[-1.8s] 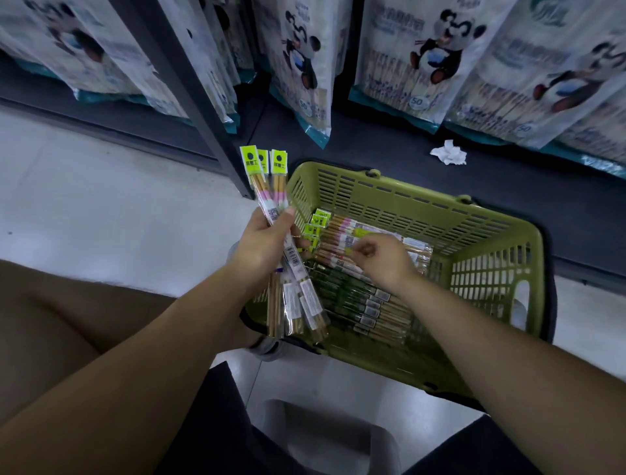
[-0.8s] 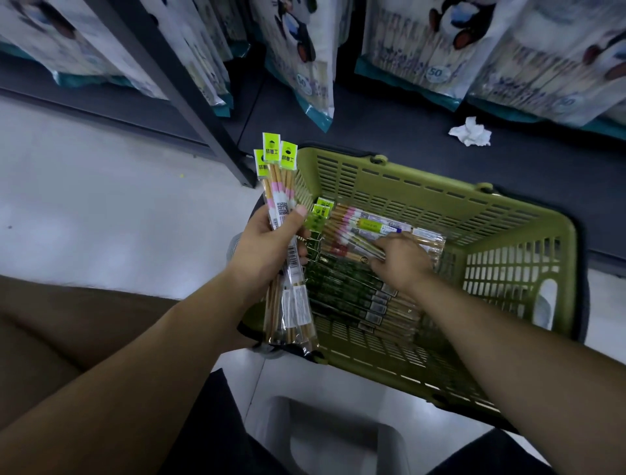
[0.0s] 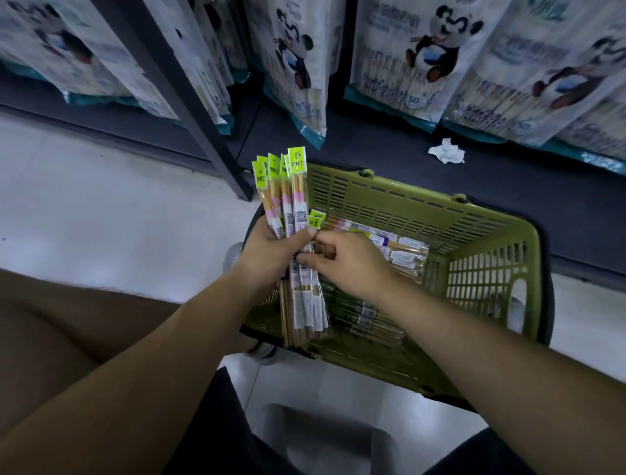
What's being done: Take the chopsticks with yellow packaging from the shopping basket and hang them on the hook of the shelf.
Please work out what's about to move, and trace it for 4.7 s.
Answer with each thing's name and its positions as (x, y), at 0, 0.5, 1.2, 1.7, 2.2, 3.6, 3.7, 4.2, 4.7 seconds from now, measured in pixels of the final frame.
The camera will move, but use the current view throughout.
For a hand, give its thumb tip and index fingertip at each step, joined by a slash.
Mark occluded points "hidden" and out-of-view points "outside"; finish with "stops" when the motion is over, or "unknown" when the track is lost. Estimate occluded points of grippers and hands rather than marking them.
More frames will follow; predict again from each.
bunch of yellow-tagged chopstick packs: (292, 245) (284, 241) (292, 236) (323, 198) hidden hidden hidden hidden hidden
yellow-tagged chopstick pack: (305, 240) (293, 238) (300, 232) hidden hidden hidden hidden hidden hidden
yellow-tagged chopstick pack: hidden (362, 247) (354, 237) (364, 192) hidden hidden hidden hidden hidden
left hand: (311, 230)/(312, 218) (296, 224)/(293, 219) (305, 218)/(307, 217) (356, 175)/(355, 157) unknown
right hand: (298, 253)/(314, 260) (372, 261)/(375, 248) (361, 254)/(366, 251) (350, 231)/(368, 233) unknown

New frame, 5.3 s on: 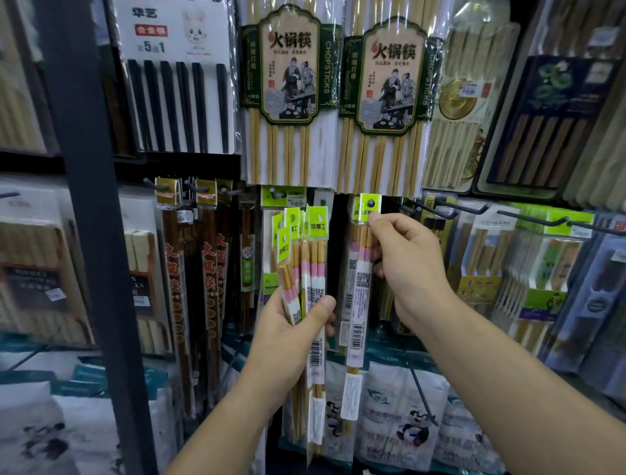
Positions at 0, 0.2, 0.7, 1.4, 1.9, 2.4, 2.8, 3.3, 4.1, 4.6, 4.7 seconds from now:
bunch of yellow-tagged chopstick packs: (307, 325) (307, 325) (309, 327) (305, 328) (311, 329) (309, 330) (307, 328) (306, 328) (308, 329) (297, 333) (297, 333)
yellow-tagged chopstick pack: (359, 311) (358, 308) (353, 279) (348, 285) (348, 285) hidden hidden hidden hidden hidden hidden
yellow-tagged chopstick pack: hidden hidden (324, 332) (365, 320) (358, 308) (355, 285) (354, 286) (354, 286) hidden hidden hidden
yellow-tagged chopstick pack: hidden hidden hidden hidden hidden (323, 335) (342, 326) (367, 318) (349, 291) stops
yellow-tagged chopstick pack: hidden hidden hidden hidden hidden hidden (319, 332) (316, 331) (331, 326) (364, 302) (361, 302)
left hand: (330, 297)/(325, 297) (330, 299)/(326, 297) (342, 302)/(332, 290) (323, 294)/(323, 296) (328, 298)/(328, 295) (333, 298)/(328, 291) (341, 298)/(338, 291) (326, 288)/(323, 300) (331, 297)/(339, 303) (307, 289)/(316, 298) (309, 290)/(315, 291)
right hand: (371, 214)/(358, 228) (369, 214)/(358, 232) (365, 225)/(364, 245) (372, 220)/(366, 229) (369, 214)/(364, 231) (369, 224)/(367, 239) (351, 235)/(342, 245) (373, 220)/(367, 242) (350, 230)/(342, 240) (375, 212)/(367, 232) (372, 216)/(363, 233)

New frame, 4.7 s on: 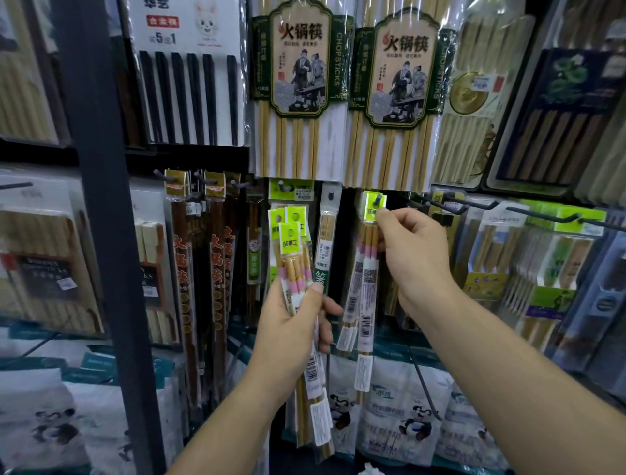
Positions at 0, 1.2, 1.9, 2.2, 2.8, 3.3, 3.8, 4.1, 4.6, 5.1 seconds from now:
bunch of yellow-tagged chopstick packs: (303, 325) (302, 320) (312, 322) (314, 318) (313, 313) (313, 317) (315, 317) (318, 315) (312, 324) (312, 321)
yellow-tagged chopstick pack: (368, 296) (356, 284) hidden hidden hidden hidden hidden hidden hidden hidden
yellow-tagged chopstick pack: hidden (374, 301) (364, 281) (359, 285) hidden hidden hidden hidden hidden hidden
yellow-tagged chopstick pack: hidden hidden (323, 334) (331, 341) (361, 296) (360, 293) (362, 287) (362, 287) hidden hidden
chopstick pack with yellow-green label: hidden hidden hidden hidden (319, 318) (319, 319) (328, 320) (336, 318) (364, 292) (361, 282)
left hand: (316, 282)/(322, 284) (319, 280)/(320, 299) (323, 288)/(332, 281) (338, 291)/(347, 289) (319, 288)/(334, 286) (316, 289)/(336, 282) (329, 294)/(337, 281) (335, 295)/(344, 279) (326, 293)/(345, 284) (326, 278)/(342, 280)
right hand: (380, 210)/(371, 227) (384, 206)/(369, 226) (379, 224)/(386, 237) (352, 235)/(346, 252) (379, 201)/(371, 214) (378, 208)/(373, 225) (360, 225)/(356, 232) (357, 228)/(352, 241) (383, 203)/(370, 222) (376, 229)/(372, 239)

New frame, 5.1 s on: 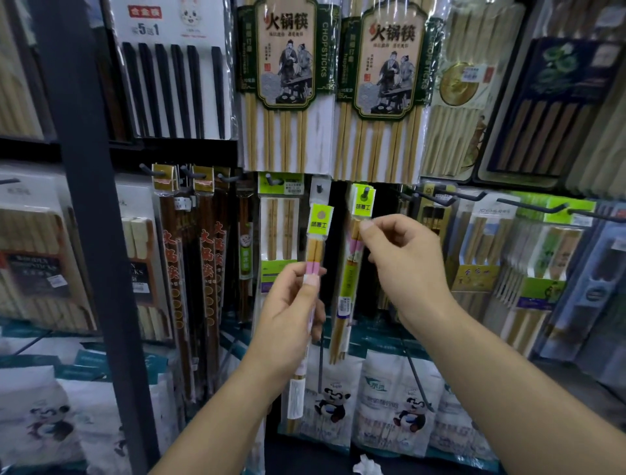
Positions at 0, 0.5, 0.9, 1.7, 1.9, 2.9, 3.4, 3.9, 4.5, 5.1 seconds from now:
bunch of yellow-tagged chopstick packs: (305, 315) (347, 298) (349, 300) (346, 278) (346, 274) (344, 303) stops
left hand: (315, 271)/(330, 273) (356, 264)/(360, 244) (357, 267)/(360, 250) (354, 207)/(340, 197) (353, 206)/(340, 198) outside outside outside outside outside
right hand: (363, 222)/(360, 231) (374, 191)/(368, 204) (373, 194)/(365, 208) (361, 233)/(364, 210) (362, 231)/(363, 209) outside outside outside outside outside

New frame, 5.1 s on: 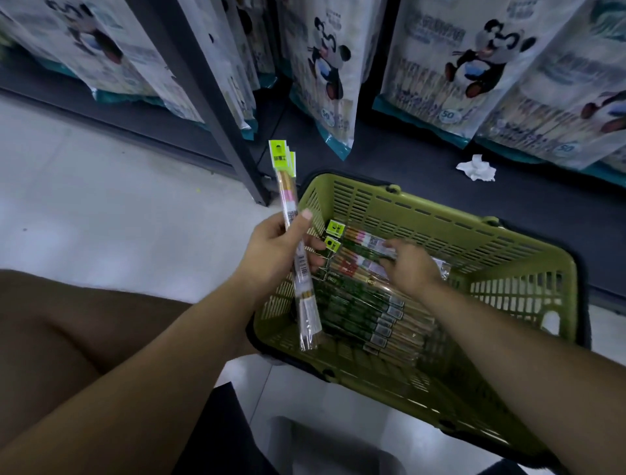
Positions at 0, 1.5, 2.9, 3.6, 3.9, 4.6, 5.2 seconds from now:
bunch of yellow-tagged chopstick packs: (296, 247) (304, 257) (304, 249) (379, 226) (431, 173) hidden hidden
yellow-tagged chopstick pack: (386, 249) (316, 260) (317, 253) hidden hidden hidden hidden
chopstick pack with yellow-green label: hidden hidden (381, 259) (414, 232) (499, 208) hidden hidden
left hand: (309, 211)/(309, 227) (312, 227)/(320, 229) (316, 225)/(313, 223) (399, 159)/(397, 155) (543, 47)/(553, 44) unknown
right hand: (382, 260)/(385, 245) (310, 261)/(314, 258) (378, 265)/(380, 259) (401, 202)/(396, 210) outside/(603, 5) unknown

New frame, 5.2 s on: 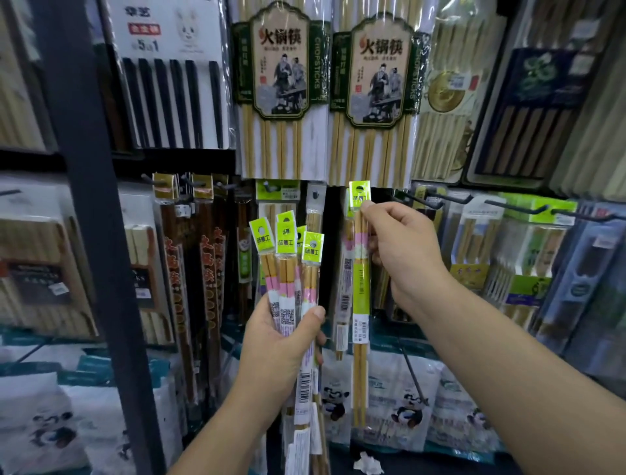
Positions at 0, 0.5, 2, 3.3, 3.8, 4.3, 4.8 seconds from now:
bunch of yellow-tagged chopstick packs: (296, 338) (295, 340) (291, 343) (283, 341) (289, 346) stops
yellow-tagged chopstick pack: (307, 353) (307, 357) (350, 300) (340, 286) (340, 286) hidden hidden
chopstick pack with yellow-green label: hidden hidden (306, 346) (353, 305) (355, 301) (351, 285) hidden
yellow-tagged chopstick pack: hidden hidden hidden hidden (304, 341) (309, 342) (353, 310)
left hand: (316, 306)/(310, 300) (319, 314)/(312, 309) (310, 301)/(314, 306) (304, 303)/(304, 300) (299, 301)/(317, 316) (313, 309)/(315, 314) (308, 306)/(311, 326)
right hand: (364, 204)/(356, 220) (362, 208)/(354, 229) (365, 203)/(356, 234) (358, 219)/(347, 242) (366, 212)/(358, 235) (335, 245)/(338, 250) (361, 219)/(351, 233)

